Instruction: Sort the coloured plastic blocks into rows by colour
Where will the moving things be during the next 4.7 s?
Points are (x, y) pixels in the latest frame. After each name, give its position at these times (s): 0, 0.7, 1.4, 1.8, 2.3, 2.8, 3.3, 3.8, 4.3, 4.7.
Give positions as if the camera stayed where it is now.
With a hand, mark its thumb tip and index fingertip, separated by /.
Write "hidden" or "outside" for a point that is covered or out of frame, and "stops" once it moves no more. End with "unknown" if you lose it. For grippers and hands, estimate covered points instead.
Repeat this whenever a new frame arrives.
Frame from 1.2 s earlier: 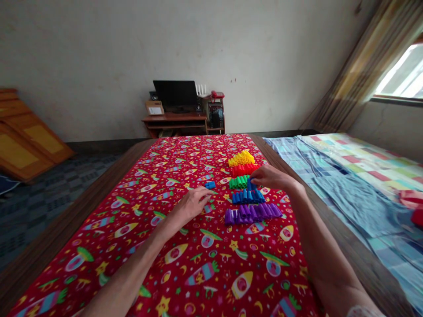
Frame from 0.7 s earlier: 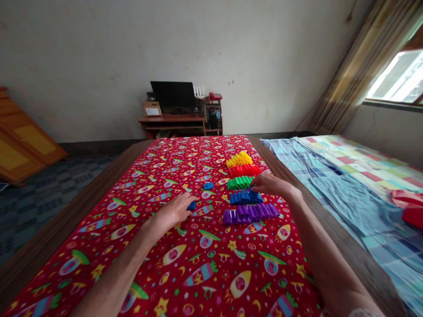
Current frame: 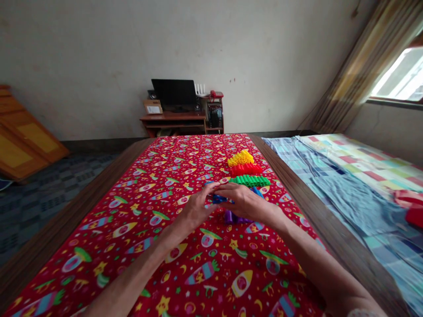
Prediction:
blue plastic block: (218, 199) (236, 181) (255, 190) (265, 195) hidden hidden hidden hidden hidden hidden
blue plastic block: (209, 183) (209, 183) (211, 190) (212, 189) (227, 202) (254, 186) (264, 192) (266, 195) hidden hidden
row of purple blocks: (238, 217) (238, 217) (238, 217) (238, 217) (238, 217) (238, 217) (238, 217) (238, 217) (238, 217) (254, 217)
left hand: (219, 203)/(219, 185) (207, 188)/(210, 179) (208, 194)/(212, 186) (212, 192)/(213, 183) (223, 199)/(224, 187) (219, 193)/(222, 190) (215, 198)/(218, 197) (214, 200)/(219, 199) (230, 228)/(232, 207) (229, 223)/(232, 211)
right hand: (222, 202)/(213, 198) (241, 181)/(238, 180) unknown

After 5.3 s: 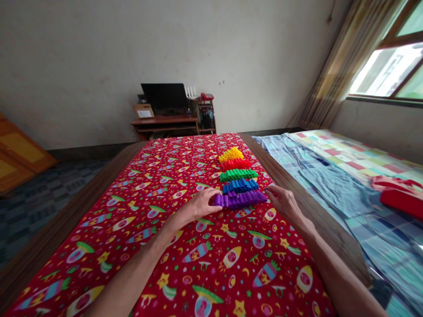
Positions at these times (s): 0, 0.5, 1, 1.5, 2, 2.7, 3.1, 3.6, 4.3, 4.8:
left hand: (221, 208)/(222, 197) (242, 203)/(243, 193) (243, 208)/(243, 193) (227, 194)/(229, 190) (228, 196)/(230, 196) (230, 206)/(229, 204) (224, 201)/(224, 202) (192, 216)/(197, 217) stops
right hand: (266, 192)/(262, 193) (265, 194)/(260, 194) (264, 195)/(257, 193) (265, 196)/(257, 193) (265, 196)/(258, 194) (266, 198)/(261, 198) (245, 220)/(239, 223) (230, 255)/(229, 260) (230, 255)/(231, 262) (261, 199)/(253, 196)

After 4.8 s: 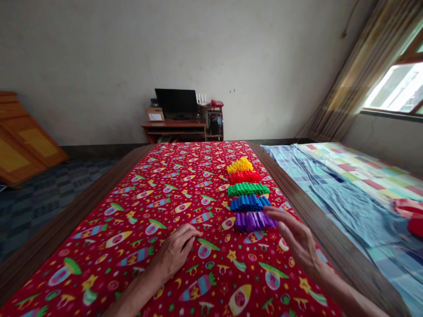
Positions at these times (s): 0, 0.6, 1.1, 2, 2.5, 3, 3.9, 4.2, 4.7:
row of purple blocks: (255, 221) (255, 219) (197, 215) (146, 226) (125, 230) (125, 230) (125, 230) (127, 228) hidden
row of blue blocks: (250, 203) (252, 203) (198, 200) (149, 207) (126, 212) (126, 212) (126, 212) (131, 208) hidden
bunch of yellow, red and green blocks: (245, 177) (245, 177) (245, 177) (245, 177) (247, 177) (235, 183) (144, 227) (142, 229) hidden
left hand: (193, 236)/(202, 237) (255, 240)/(250, 198) (199, 220)/(199, 200) (157, 199)/(161, 181) (243, 194)/(239, 166) (231, 199)/(229, 171) (105, 227)/(107, 208) (121, 250)/(113, 211) (126, 220)/(130, 200)
right hand: (280, 228)/(269, 221) (266, 201)/(256, 197) (200, 203)/(198, 200) (255, 153)/(250, 155) (247, 161)/(240, 164) (233, 166)/(228, 169) (137, 189)/(133, 192) (161, 247)/(153, 209) (136, 220)/(136, 202)

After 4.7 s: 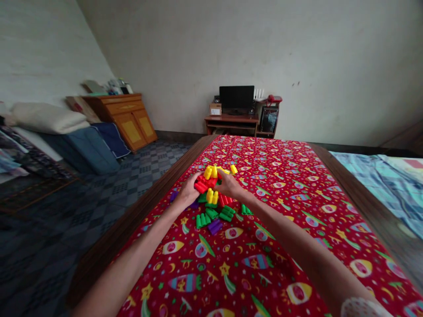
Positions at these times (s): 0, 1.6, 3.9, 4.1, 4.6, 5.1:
pile of mixed coloured blocks: (211, 195) (213, 200) (215, 191) (213, 193) (217, 193) (221, 198)
left hand: (205, 186)/(207, 173) (217, 171)/(216, 162) (203, 161)/(206, 164) (204, 159)/(209, 166) (206, 153)/(210, 152) (231, 165)/(234, 172)
right hand: (211, 188)/(211, 175) (215, 164)/(210, 166) (212, 163)/(212, 168) (211, 166)/(207, 170) (244, 162)/(233, 168) (249, 170)/(242, 170)

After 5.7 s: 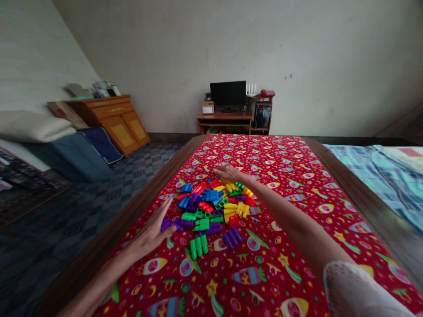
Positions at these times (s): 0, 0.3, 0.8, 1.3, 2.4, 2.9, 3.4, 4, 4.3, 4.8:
pile of mixed coloured blocks: (211, 208) (222, 212) (239, 208) (242, 204) (254, 205) (253, 203) (245, 198) stops
red plastic block: hidden hidden hidden hidden hidden hidden hidden (271, 187) (268, 184) (288, 167)
left hand: (176, 226)/(172, 198) (212, 233)/(206, 187) (210, 174)/(215, 168) (226, 167)/(229, 168) (244, 234)/(247, 204) (265, 241)/(273, 216) (257, 224)/(264, 209) (246, 212)/(253, 197) (247, 214)/(258, 202) (244, 213)/(256, 204)
right hand: (213, 172)/(215, 176) (225, 183)/(231, 191) (279, 179)/(271, 185) (279, 179)/(270, 182) (278, 180)/(268, 181) (282, 180)/(267, 177) (265, 192)/(258, 186) (278, 191)/(272, 183) (268, 187)/(264, 181) (285, 170)/(282, 169)

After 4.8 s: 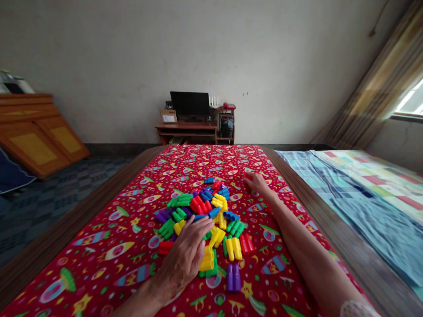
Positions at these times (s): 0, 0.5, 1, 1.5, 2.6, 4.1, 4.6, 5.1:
red plastic block: (217, 186) (216, 185) (238, 174) (261, 178) hidden (263, 174) (258, 178) (258, 177)
left hand: (201, 242)/(214, 227) (201, 243)/(215, 228) (201, 243)/(216, 228) (202, 242)/(216, 229) (202, 242)/(216, 234) stops
right hand: (247, 179)/(244, 179) (220, 180)/(215, 176) (234, 170)/(236, 175) (260, 180)/(259, 176) unknown

